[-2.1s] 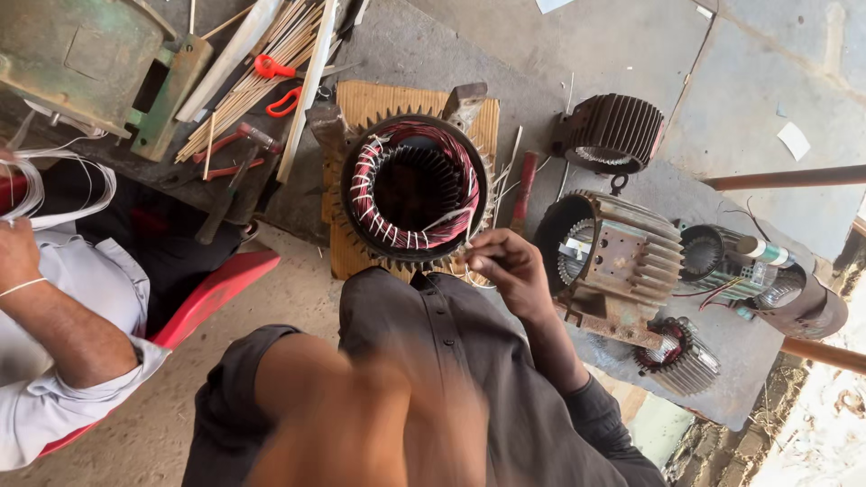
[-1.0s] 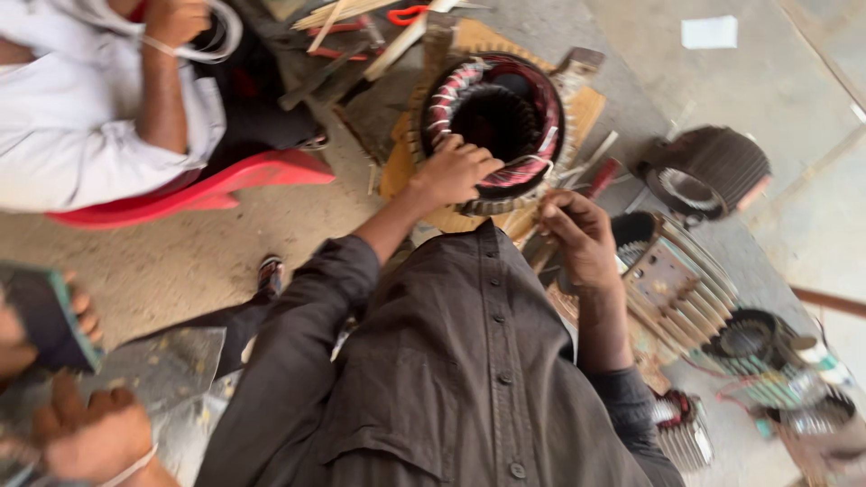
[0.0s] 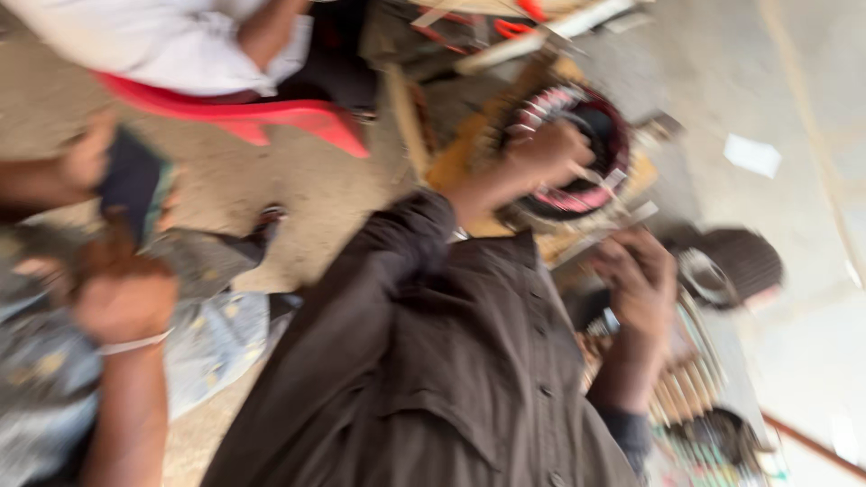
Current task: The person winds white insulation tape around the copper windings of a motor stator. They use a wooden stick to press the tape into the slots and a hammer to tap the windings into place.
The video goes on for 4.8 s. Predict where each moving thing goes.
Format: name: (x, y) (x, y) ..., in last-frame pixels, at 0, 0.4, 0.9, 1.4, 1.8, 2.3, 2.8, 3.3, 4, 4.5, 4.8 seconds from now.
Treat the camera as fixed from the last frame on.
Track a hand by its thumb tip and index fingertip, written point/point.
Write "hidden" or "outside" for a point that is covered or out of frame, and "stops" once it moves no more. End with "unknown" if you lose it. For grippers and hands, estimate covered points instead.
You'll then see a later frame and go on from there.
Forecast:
white binding tape: (602, 187) (580, 162) (580, 174) (568, 176) (566, 198) (581, 165) (539, 207) (554, 188) (557, 192) (574, 218) (571, 218)
left hand: (593, 174)/(580, 167) (598, 120)/(585, 130) (597, 149)/(597, 136) (577, 164)/(582, 158) (581, 179)/(580, 156) (544, 218)/(548, 170) (537, 213)/(540, 194) (541, 219)/(546, 199) (547, 231)/(549, 211) (567, 199)/(568, 199) (565, 191)/(564, 191)
right hand: (611, 247)/(606, 248) (561, 220)/(564, 221) (553, 204)/(555, 208) (549, 233)/(545, 220) (550, 192)/(550, 187) (661, 57)/(651, 61) (552, 206)/(545, 200) (563, 162)/(566, 163) (570, 162)/(582, 175) (587, 239)/(590, 241) (573, 254)/(571, 252)

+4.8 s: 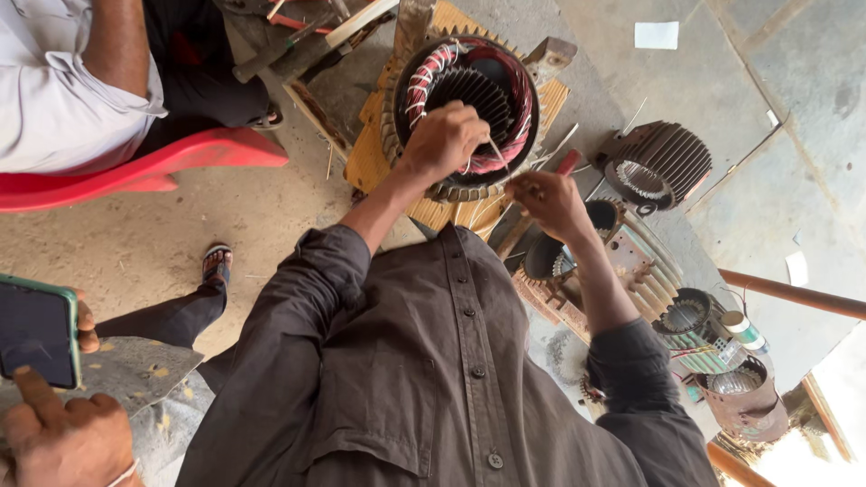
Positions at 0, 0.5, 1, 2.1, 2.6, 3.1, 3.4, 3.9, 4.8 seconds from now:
white binding tape: (498, 157) (496, 152) (496, 152) (494, 157) (482, 164) (481, 165) (477, 158) (482, 157) (483, 166)
left hand: (484, 132)/(483, 133) (490, 134)/(487, 131) (492, 137)/(488, 133) (485, 137)/(481, 133) (482, 154)/(467, 152) (488, 161)/(470, 150) (481, 172)/(474, 151) (485, 182)/(477, 156) (485, 177)/(478, 158)
right hand: (510, 191)/(509, 189) (496, 175)/(496, 171) (494, 173)/(493, 168) (496, 173)/(496, 169) (505, 164)/(502, 159) (464, 144)/(459, 141) (479, 90)/(470, 94) (490, 64)/(504, 67) (497, 133)/(505, 128)

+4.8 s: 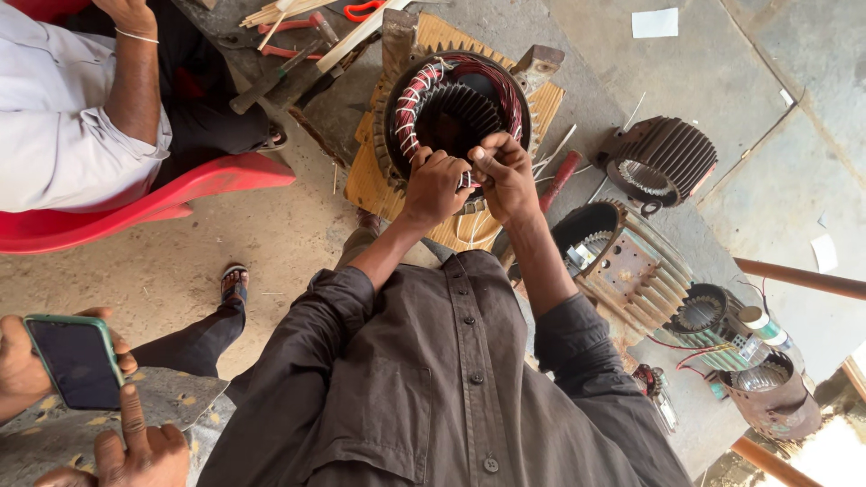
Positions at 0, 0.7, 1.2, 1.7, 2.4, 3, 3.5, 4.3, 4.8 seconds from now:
white binding tape: (470, 181) (474, 207) (473, 197) (465, 201) (476, 188) (467, 191) (469, 196) (474, 215) (474, 206)
left hand: (474, 189)/(465, 173) (462, 202)/(456, 172) (406, 202)/(401, 199) (411, 211)/(406, 202) (426, 217)/(422, 209) (439, 224)/(437, 213) (449, 214)/(446, 204) (482, 233)/(476, 237) (465, 232)/(461, 227)
right hand: (478, 151)/(485, 145) (496, 195)/(498, 200) (472, 190)/(478, 182) (473, 183)/(481, 187) (473, 163)/(480, 149) (473, 189)/(472, 185) (478, 208)/(465, 206) (493, 232)/(494, 222) (477, 217)/(481, 218)

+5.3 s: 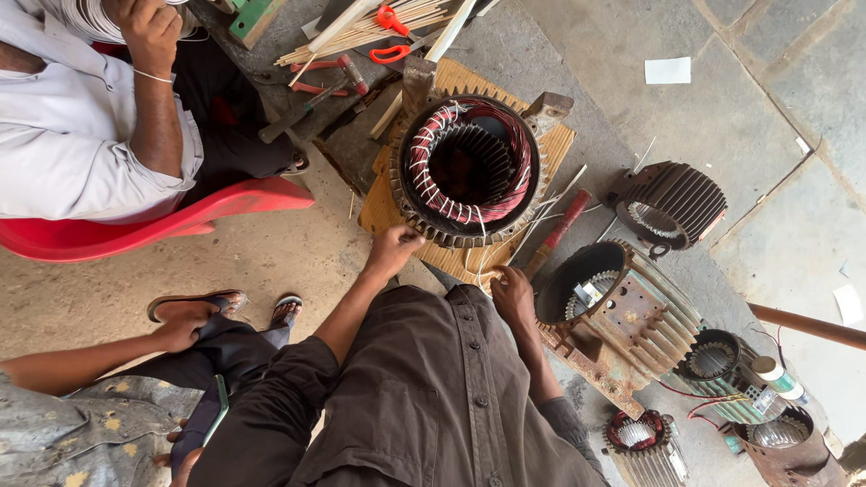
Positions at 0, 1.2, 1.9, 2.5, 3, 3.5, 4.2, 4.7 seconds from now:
white binding tape: (483, 250) (485, 249) (493, 235) (495, 194) (494, 198) (514, 195) (545, 191) (545, 191)
left hand: (423, 237)/(421, 238) (437, 164)/(406, 138) (431, 134)/(406, 107) (418, 132)/(399, 104) (417, 133)/(399, 107) (422, 125)/(401, 100) (436, 141)/(422, 119) (434, 138)/(425, 115)
right hand: (491, 275)/(494, 264) (484, 272)/(487, 261) (486, 252)/(489, 242) (482, 169)/(501, 148) (479, 143)/(505, 110) (484, 143)/(544, 119) (495, 150)/(522, 107) (500, 143)/(532, 111)

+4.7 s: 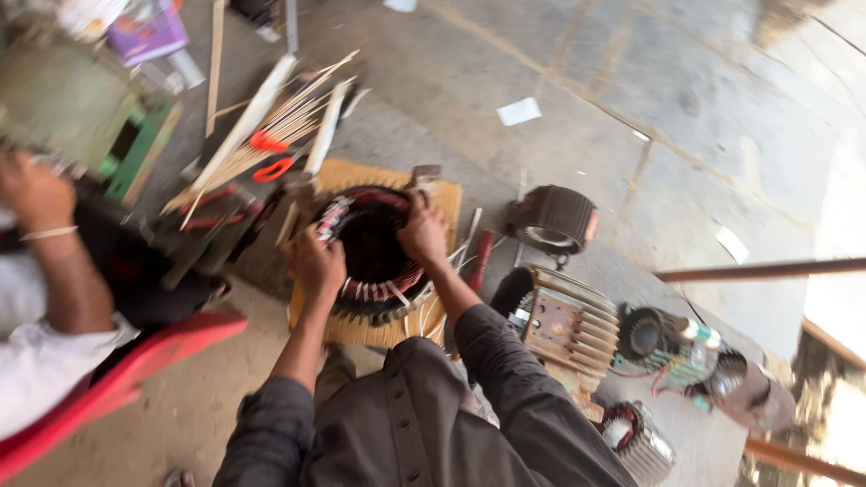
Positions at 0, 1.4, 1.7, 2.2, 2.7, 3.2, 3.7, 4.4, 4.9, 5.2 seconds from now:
finned motor stator with copper windings: (371, 249) (368, 240) (372, 245) (375, 253) (386, 260) (387, 261) (382, 259) (377, 237) stops
left hand: (333, 232)/(317, 216) (333, 134)/(328, 158) (325, 157)/(319, 171) (292, 209)/(284, 222) (294, 257)/(291, 281) (341, 170)/(331, 190) (327, 163)/(320, 187) (268, 257)/(279, 278) (284, 276)/(287, 289) (301, 299)/(294, 302)
right hand: (394, 217)/(411, 182) (426, 262)/(442, 255) (430, 261)/(444, 257) (430, 235)/(441, 220) (443, 209)/(445, 202) (446, 283)/(457, 274) (436, 275)/(455, 269) (409, 189)/(409, 174) (456, 238)/(459, 230) (444, 318)/(450, 302)

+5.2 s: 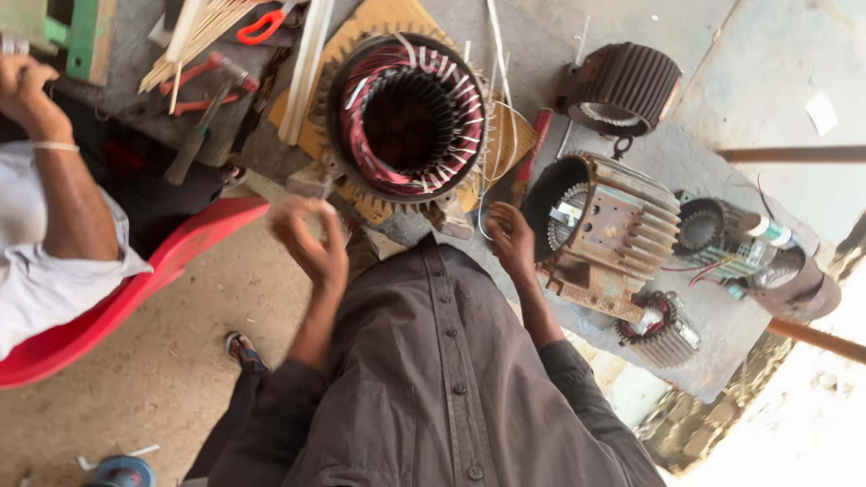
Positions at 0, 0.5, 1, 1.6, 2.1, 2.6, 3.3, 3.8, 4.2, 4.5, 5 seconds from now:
left hand: (327, 204)/(321, 207) (465, 247)/(457, 248) (460, 236)/(462, 237) (443, 218)/(455, 190) (463, 230)/(464, 192) (454, 233)/(460, 204) (412, 220)/(421, 224) (420, 196)/(438, 186) (421, 195)/(441, 187) (430, 191)/(451, 184) (413, 204)/(436, 202)
right hand: (486, 216)/(492, 197) (461, 195)/(460, 175) (484, 211)/(467, 178) (493, 175)/(487, 178) (483, 170)/(471, 179) (483, 173)/(479, 173) (475, 164)/(469, 173) (471, 167)/(467, 168) (468, 168)/(469, 170) (474, 163)/(475, 163) (483, 162)/(491, 164)

